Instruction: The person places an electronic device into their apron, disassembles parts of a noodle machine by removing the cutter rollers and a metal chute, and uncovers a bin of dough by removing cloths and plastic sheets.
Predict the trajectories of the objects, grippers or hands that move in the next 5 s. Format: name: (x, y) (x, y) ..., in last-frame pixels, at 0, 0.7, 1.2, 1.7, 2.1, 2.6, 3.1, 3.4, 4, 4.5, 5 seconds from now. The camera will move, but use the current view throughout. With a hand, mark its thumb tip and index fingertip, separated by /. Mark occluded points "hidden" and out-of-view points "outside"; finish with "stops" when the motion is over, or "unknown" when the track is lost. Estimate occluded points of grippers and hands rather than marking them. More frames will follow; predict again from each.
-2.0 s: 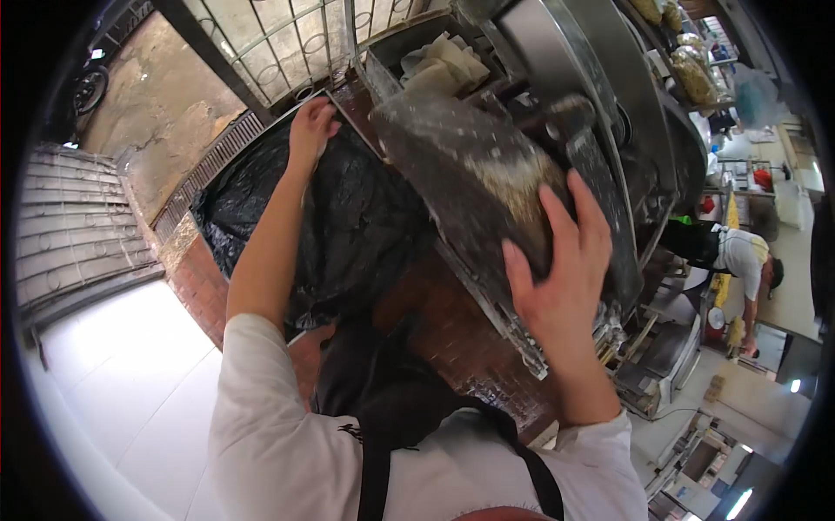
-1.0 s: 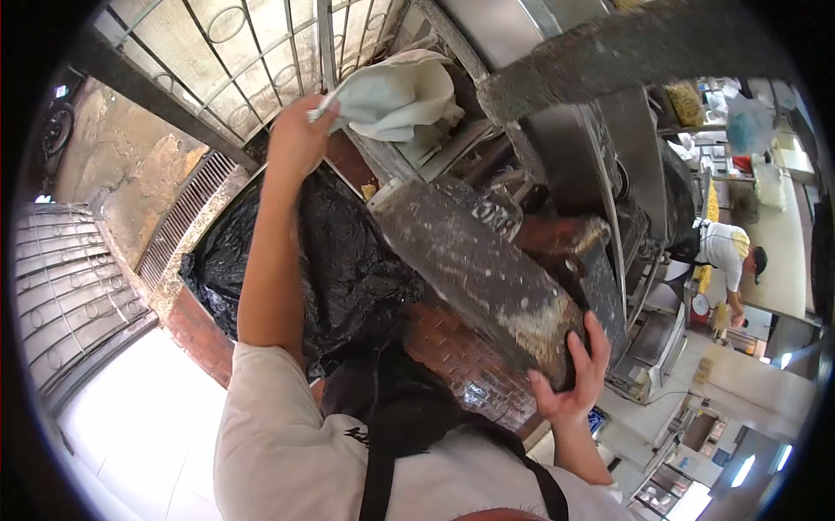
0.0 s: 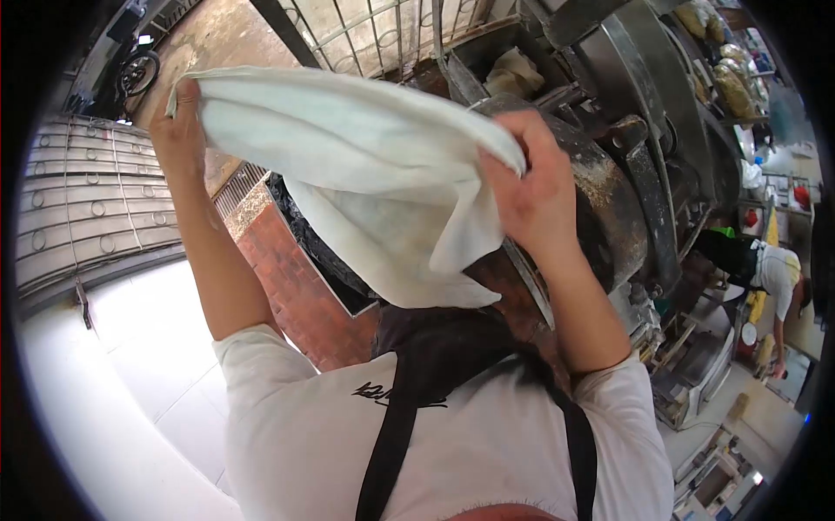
white cloth: (385, 169) (545, 44) (473, 27) (457, 62) (434, 55) (434, 92) stops
black plastic sheet: (320, 254) (320, 254) (320, 254) (320, 254) (320, 254) (393, 171) (426, 188) (482, 289) (554, 415) (558, 426) (566, 412)
left hand: (186, 75)/(196, 81) (471, 83)/(471, 57) outside (456, 87)/(442, 80) (436, 92)/(433, 85) (418, 277)/(407, 256) (428, 242)/(432, 242) (507, 350)/(517, 313) (515, 364)/(508, 340) (504, 346)/(503, 316) (485, 343)/(489, 334)
right hand: (473, 155)/(479, 133) (509, 157)/(514, 111) (587, 196)/(639, 162) (587, 193)/(637, 160) (587, 192)/(635, 163) (587, 186)/(636, 163) (488, 305)/(492, 265) (476, 331)/(475, 295) (527, 374)/(521, 354) (524, 366)/(531, 332) (557, 358)/(572, 332)

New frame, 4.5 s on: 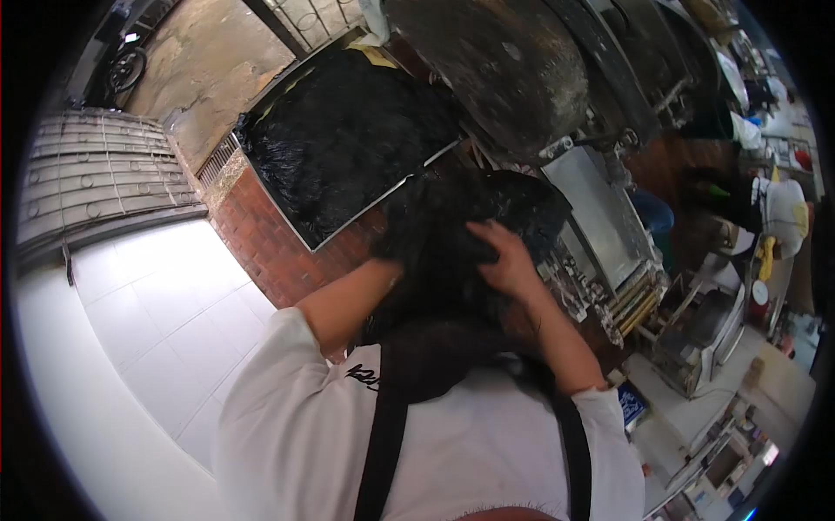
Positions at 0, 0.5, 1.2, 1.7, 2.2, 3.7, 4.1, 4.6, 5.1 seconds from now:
black plastic sheet: (450, 234) (472, 249) (411, 223) outside outside outside stops
black plastic sheet: (346, 141) (346, 141) (346, 141) (346, 141) (346, 141) (352, 136) (343, 129) (332, 119) (323, 163)
left hand: (452, 244)/(449, 209) (427, 240)/(435, 233) (400, 258)/(383, 220) outside (450, 18)/(455, 18) (318, 123)/(312, 124) (419, 108)/(416, 96) (355, 96)/(360, 93) (330, 162)/(330, 170)
right hand: (478, 267)/(479, 218) (519, 253)/(536, 219) (416, 251)/(413, 232) (472, 36)/outside (492, 38)/outside (482, 26)/outside (477, 25)/outside (490, 26)/outside (461, 137)/(452, 99)

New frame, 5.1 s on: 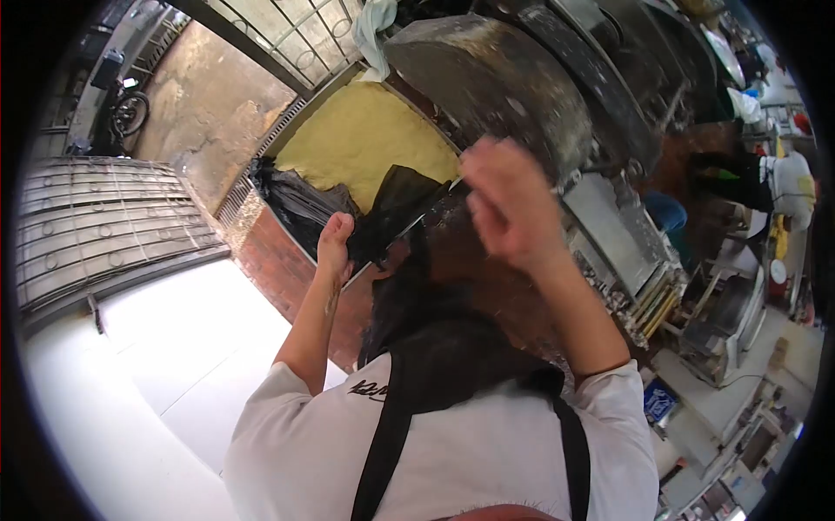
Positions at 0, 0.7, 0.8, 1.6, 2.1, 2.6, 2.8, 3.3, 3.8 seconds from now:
black plastic sheet: (346, 215) (350, 333) (356, 358) (428, 296) (413, 300) (622, 282) (569, 249) (270, 64) (444, 4)
left hand: (352, 216)/(354, 223) (367, 332)/(367, 322) (358, 357)/(330, 319) (299, 232)/(294, 227) (363, 235)/(363, 210) (496, 302)/(509, 259) (512, 320)/(516, 256) (272, 102)/(271, 91) (439, 6)/outside
right hand: (476, 202)/(465, 170) (359, 318)/(347, 294) (363, 312)/(357, 299) (482, 287)/(483, 263) (475, 291)/(487, 252) (684, 287)/(689, 266) (573, 259)/(579, 247) (489, 146)/(491, 93) (497, 94)/(529, 51)

